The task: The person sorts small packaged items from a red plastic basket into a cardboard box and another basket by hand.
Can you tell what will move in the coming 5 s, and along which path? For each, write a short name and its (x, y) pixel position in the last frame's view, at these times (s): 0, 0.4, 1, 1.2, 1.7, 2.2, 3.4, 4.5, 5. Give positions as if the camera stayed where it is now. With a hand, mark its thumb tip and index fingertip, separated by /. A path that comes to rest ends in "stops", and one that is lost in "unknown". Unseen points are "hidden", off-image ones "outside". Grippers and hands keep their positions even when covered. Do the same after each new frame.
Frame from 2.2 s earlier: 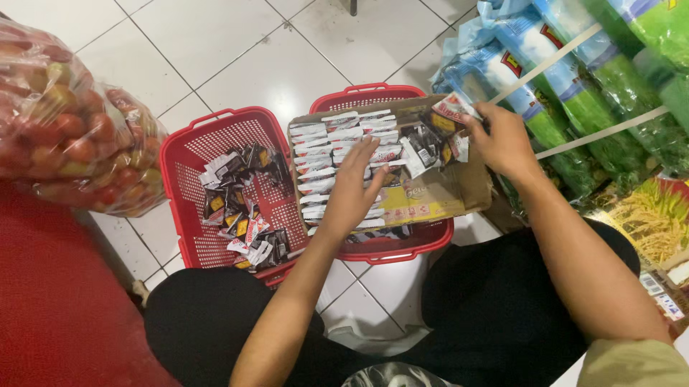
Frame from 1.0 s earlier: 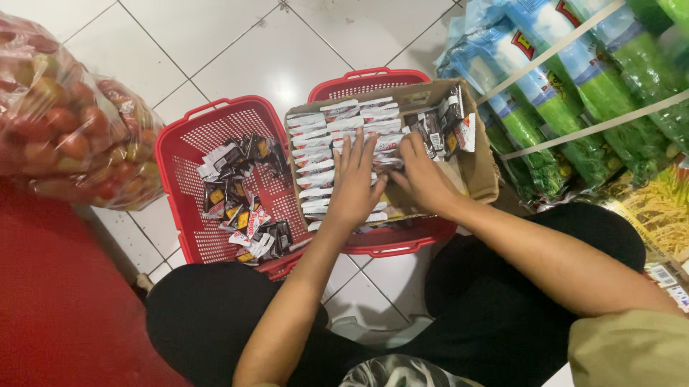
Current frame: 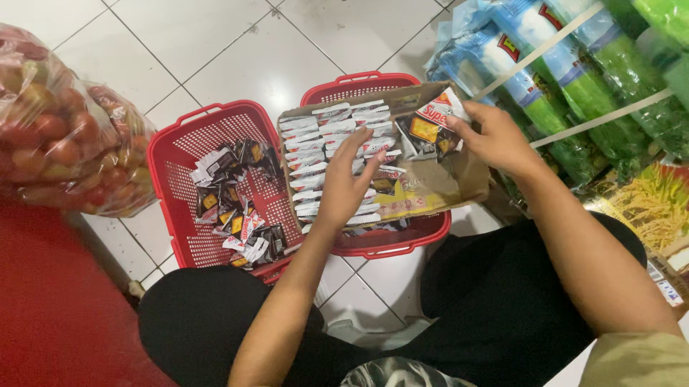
black and white Superco cracker packet: (434, 120) (411, 151) (395, 173) (393, 172) (397, 168) (397, 168) hidden hidden hidden
black and white Superco cracker packet: hidden hidden (420, 133) (420, 133) (420, 133) (421, 132) (395, 146) (395, 177) (395, 177)
black and white Superco cracker packet: hidden hidden hidden hidden hidden hidden hidden (410, 123) (410, 137)
left hand: (382, 159)/(370, 132) (386, 164)/(384, 159) (385, 181)/(375, 139) (387, 188)/(376, 138) (383, 179)/(393, 150) (384, 179)/(393, 150) (376, 153)/(371, 151) (384, 186)/(387, 144) (386, 186)/(387, 143)
right hand: (449, 123)/(447, 120) (420, 162)/(412, 146) (399, 183)/(404, 162) (399, 186)/(404, 148) (402, 192)/(405, 136) (429, 155)/(416, 131) (420, 134)/(413, 123) (420, 173)/(418, 148) (408, 158)/(415, 126)

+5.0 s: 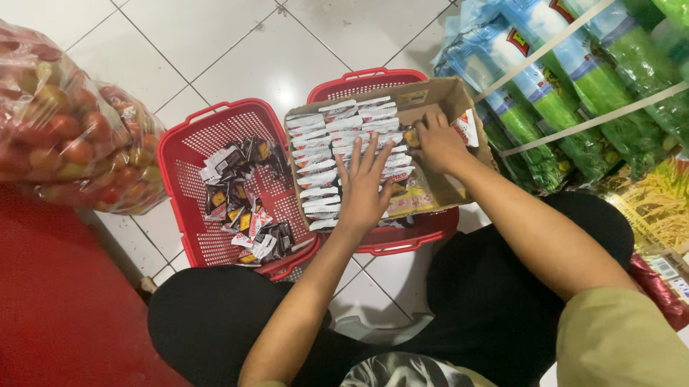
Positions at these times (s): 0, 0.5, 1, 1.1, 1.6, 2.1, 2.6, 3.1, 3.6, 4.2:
black and white Superco cracker packet: (415, 135) (435, 148) (393, 184) (391, 184) hidden hidden hidden hidden hidden hidden
black and white Superco cracker packet: (466, 128) (466, 128) (466, 128) (466, 128) (466, 128) (444, 146) (402, 190) hidden hidden hidden
bunch of Superco cracker packets: (257, 233) (257, 233) (257, 233) (257, 233) (257, 233) (257, 233) (257, 233) (257, 233) (257, 233) (250, 220)
left hand: (391, 185)/(391, 142) (388, 182)/(379, 143) (381, 176)/(380, 147) (381, 174)/(379, 146) (391, 191)/(375, 139) (388, 192)/(378, 142) (388, 186)/(376, 145) (357, 169)/(358, 146) (211, 197)/(210, 183) (211, 212)/(210, 203)
right hand: (413, 156)/(419, 124) (443, 153)/(439, 136) (399, 206)/(394, 185) (397, 202)/(393, 178) (411, 178)/(406, 133) (458, 145)/(447, 131) (408, 202)/(393, 181) (393, 202)/(386, 153) (260, 217)/(250, 201) (255, 221)/(271, 206)

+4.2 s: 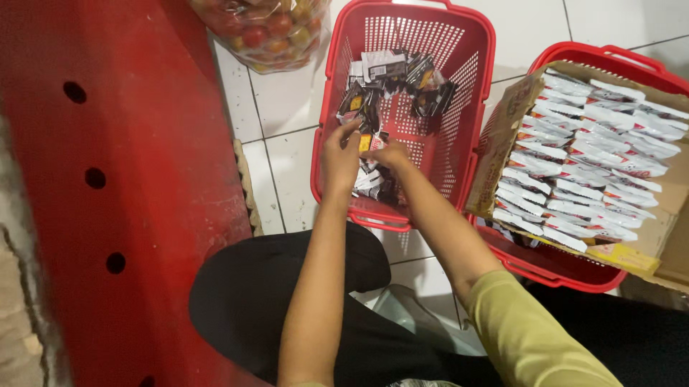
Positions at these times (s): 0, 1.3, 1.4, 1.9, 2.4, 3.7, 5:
bunch of Superco cracker packets: (369, 156) (377, 150) (379, 148) (377, 158) (377, 161) (650, 189) (628, 164)
left hand: (357, 133)/(358, 121) (364, 175)/(359, 140) (366, 177)/(359, 140) (368, 175)/(358, 141) (368, 177)/(349, 145) (598, 219)/(599, 189) (626, 254)/(655, 249)
right hand: (363, 156)/(382, 149) (363, 155)/(382, 134) (361, 148)/(369, 140) (366, 145)/(382, 141) (370, 147)/(387, 141) (642, 184)/(637, 171) outside

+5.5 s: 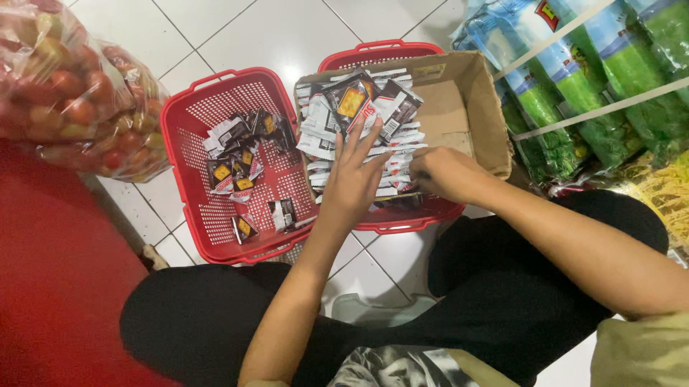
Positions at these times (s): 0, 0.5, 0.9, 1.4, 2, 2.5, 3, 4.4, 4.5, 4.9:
black and white Superco cracker packet: (396, 106) (396, 106) (401, 109) (433, 92) (457, 113) (424, 143) (411, 152) hidden hidden hidden
black and white Superco cracker packet: (354, 104) (354, 104) (354, 104) (354, 104) (354, 104) (354, 104) (354, 104) (391, 100) (398, 105) (446, 101)
left hand: (382, 168)/(391, 153) (373, 158)/(379, 144) (378, 156)/(384, 136) (397, 169)/(398, 146) (415, 175)/(410, 155) (414, 183)/(414, 164) (404, 175)/(397, 158) (403, 163)/(396, 138) (406, 163)/(396, 139) (411, 166)/(397, 139)
right hand: (420, 185)/(417, 179) (416, 186)/(412, 182) (413, 142)/(397, 96) (446, 102)/(450, 80) (460, 127)/(463, 83) (425, 156)/(423, 139) (422, 158)/(415, 143) (399, 123)/(401, 74) (404, 118)/(407, 93) (454, 112)/(457, 92)

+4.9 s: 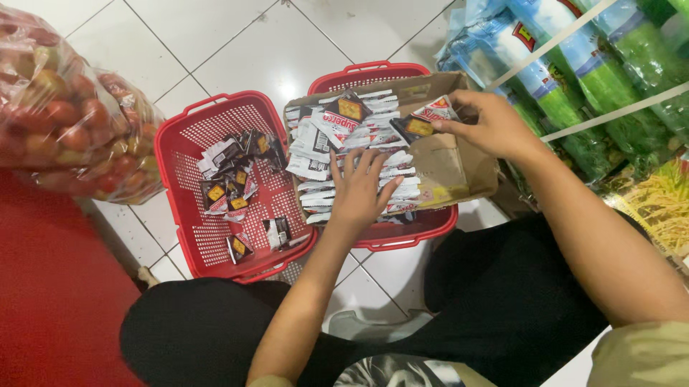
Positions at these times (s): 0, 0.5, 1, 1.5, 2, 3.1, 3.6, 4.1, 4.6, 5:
black and white Superco cracker packet: (424, 120) (415, 141) (422, 137) (432, 137) (409, 143) (390, 151) (386, 150) (388, 150) stops
left hand: (400, 180)/(385, 154) (403, 185)/(394, 162) (377, 172)/(387, 150) (402, 172)/(391, 156) (404, 177)/(397, 160) (374, 168)/(373, 150) (372, 167)/(366, 147) (378, 172)/(378, 158) (376, 176)/(382, 168) (384, 168)/(382, 158)
right hand: (438, 128)/(440, 109) (416, 149)/(407, 131) (429, 142)/(427, 126) (437, 140)/(434, 123) (405, 152)/(402, 138) (401, 156)/(397, 150) (395, 154)/(391, 149) (397, 154)/(394, 147) (401, 159)/(400, 151) (395, 159)/(397, 151)

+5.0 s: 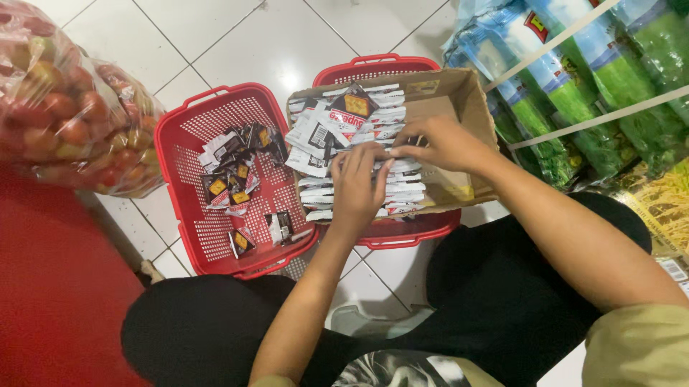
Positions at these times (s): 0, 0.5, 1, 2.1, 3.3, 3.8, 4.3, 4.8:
black and white Superco cracker packet: (395, 149) (385, 137) (393, 135) (396, 146) hidden hidden hidden hidden
left hand: (387, 165)/(385, 154) (387, 163)/(391, 147) (383, 163)/(394, 144) (379, 161)/(388, 148) (392, 161)/(389, 132) (399, 162)/(386, 126) (335, 167)/(336, 139) (333, 176)/(323, 142)
right hand: (398, 155)/(400, 147) (404, 146)/(396, 138) (407, 135)/(405, 124) (404, 158)/(399, 150) (431, 106)/(425, 107) (424, 121)/(405, 128) (429, 124)/(411, 116) (418, 126)/(407, 113)

